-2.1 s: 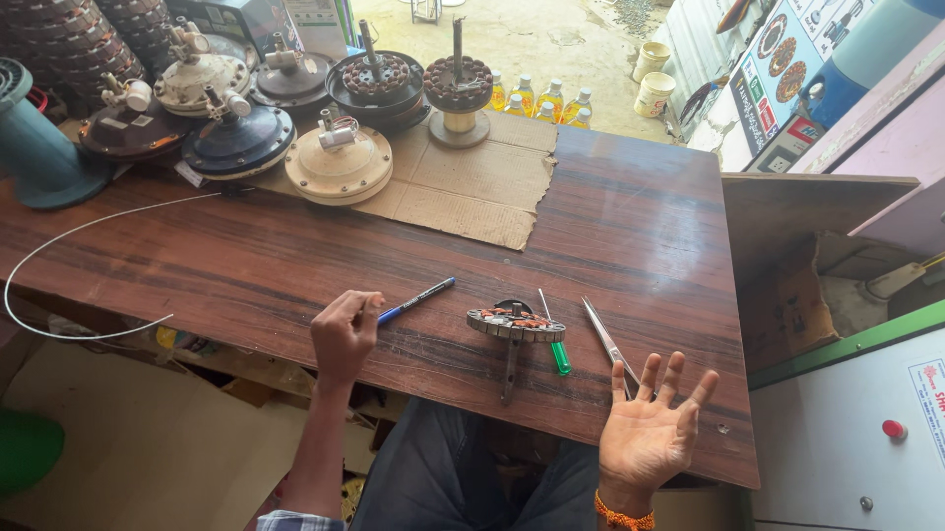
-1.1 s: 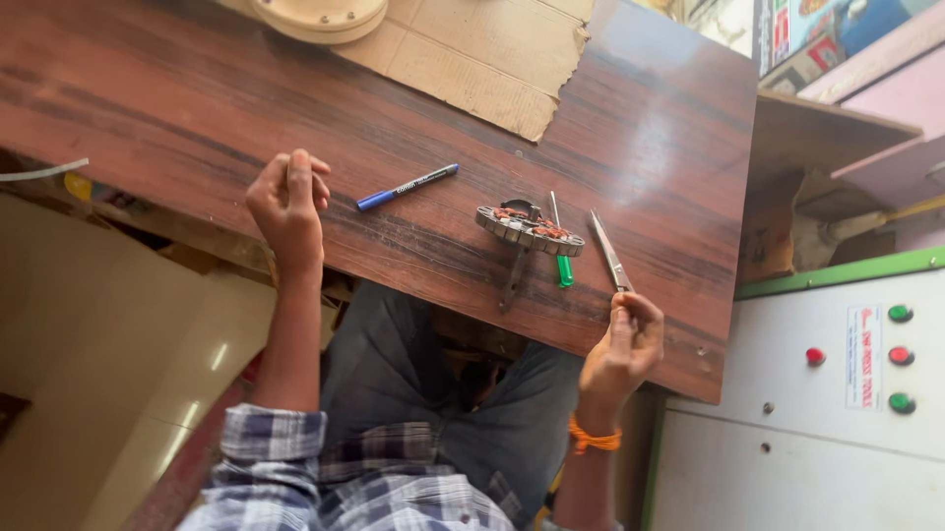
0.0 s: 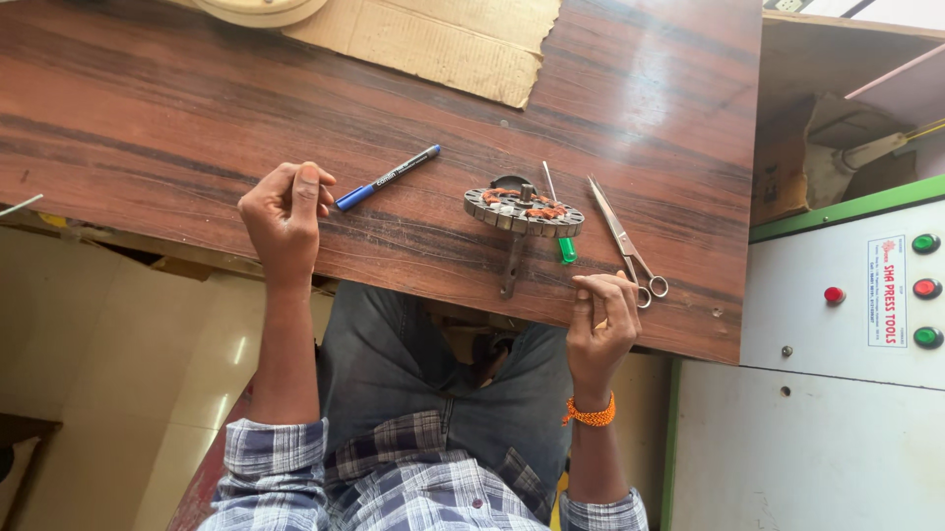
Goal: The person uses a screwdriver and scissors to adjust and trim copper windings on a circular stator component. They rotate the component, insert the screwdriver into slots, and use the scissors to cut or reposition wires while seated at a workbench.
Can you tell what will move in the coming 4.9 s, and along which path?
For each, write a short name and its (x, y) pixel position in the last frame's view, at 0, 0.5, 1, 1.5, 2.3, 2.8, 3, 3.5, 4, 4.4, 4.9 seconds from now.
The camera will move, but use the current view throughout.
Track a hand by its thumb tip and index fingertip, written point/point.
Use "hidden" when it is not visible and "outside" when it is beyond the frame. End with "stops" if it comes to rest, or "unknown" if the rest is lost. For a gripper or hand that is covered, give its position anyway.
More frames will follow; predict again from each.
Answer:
left hand: (308, 163)/(330, 182) (305, 161)/(324, 175) (312, 166)/(329, 178) (321, 169)/(336, 182) (336, 171)/(348, 185) (332, 192)/(343, 200) (335, 195)/(344, 202) (340, 181)/(351, 191) (339, 182)/(350, 192) (334, 176)/(346, 186) (376, 249)/(425, 258)
right hand: (583, 285)/(579, 280) (584, 280)/(581, 275) (584, 278)/(580, 270) (587, 280)/(585, 270) (646, 274)/(660, 239) (662, 295)/(671, 244) (664, 297)/(673, 246) (653, 281)/(663, 245) (642, 277)/(647, 255) (638, 268)/(636, 247) (650, 290)/(642, 281)

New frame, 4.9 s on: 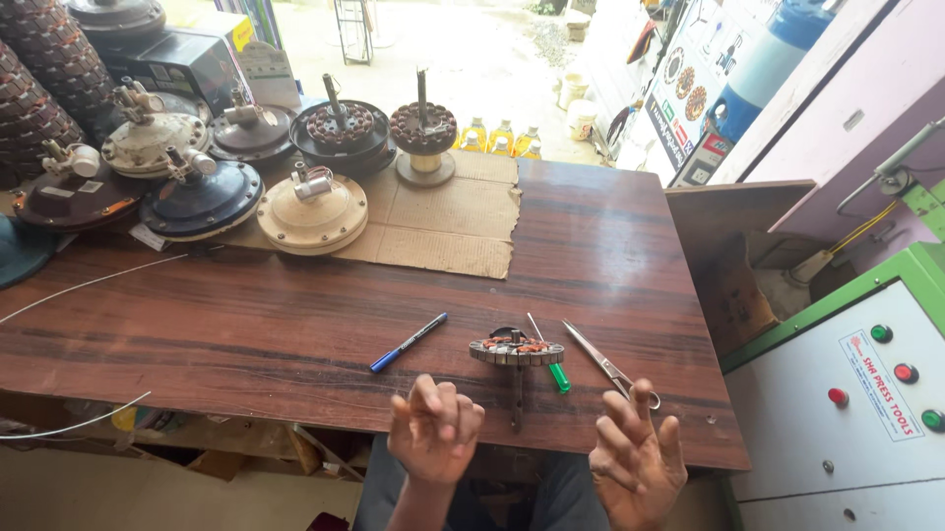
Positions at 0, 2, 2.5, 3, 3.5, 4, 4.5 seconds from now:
right hand: (641, 411)/(631, 403) (744, 433)/(722, 424) (773, 459)/(746, 447) (740, 446)/(710, 429) (676, 432)/(654, 422) (552, 400)/(544, 394) (522, 391)/(529, 370)

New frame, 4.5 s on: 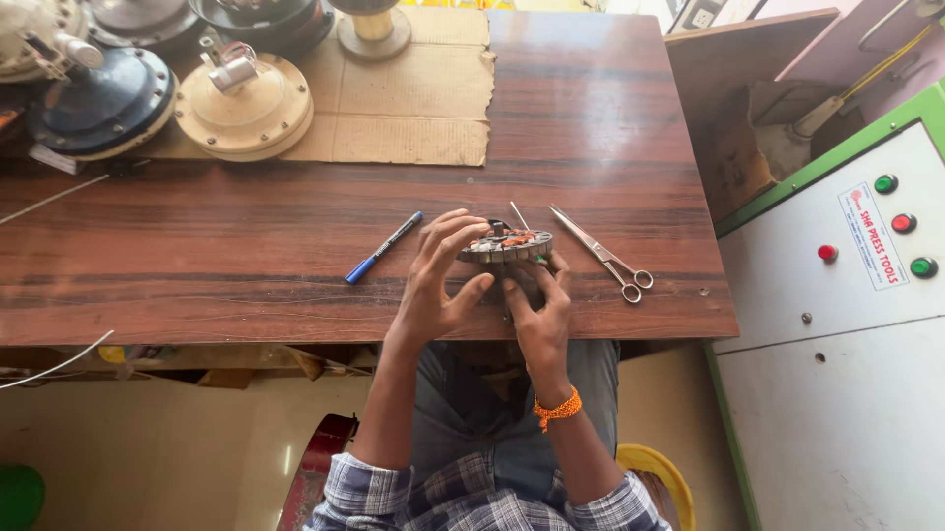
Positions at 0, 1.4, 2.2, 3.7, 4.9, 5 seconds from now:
left hand: (490, 276)/(484, 226) (501, 274)/(506, 243) (511, 233)/(526, 222) (499, 239)/(519, 228) (529, 267)/(536, 235) (520, 272)/(530, 236)
right hand: (509, 281)/(515, 259) (553, 280)/(529, 259) (557, 242)/(550, 226) (542, 286)/(525, 275) (563, 299)/(559, 286) (570, 294)/(568, 283)

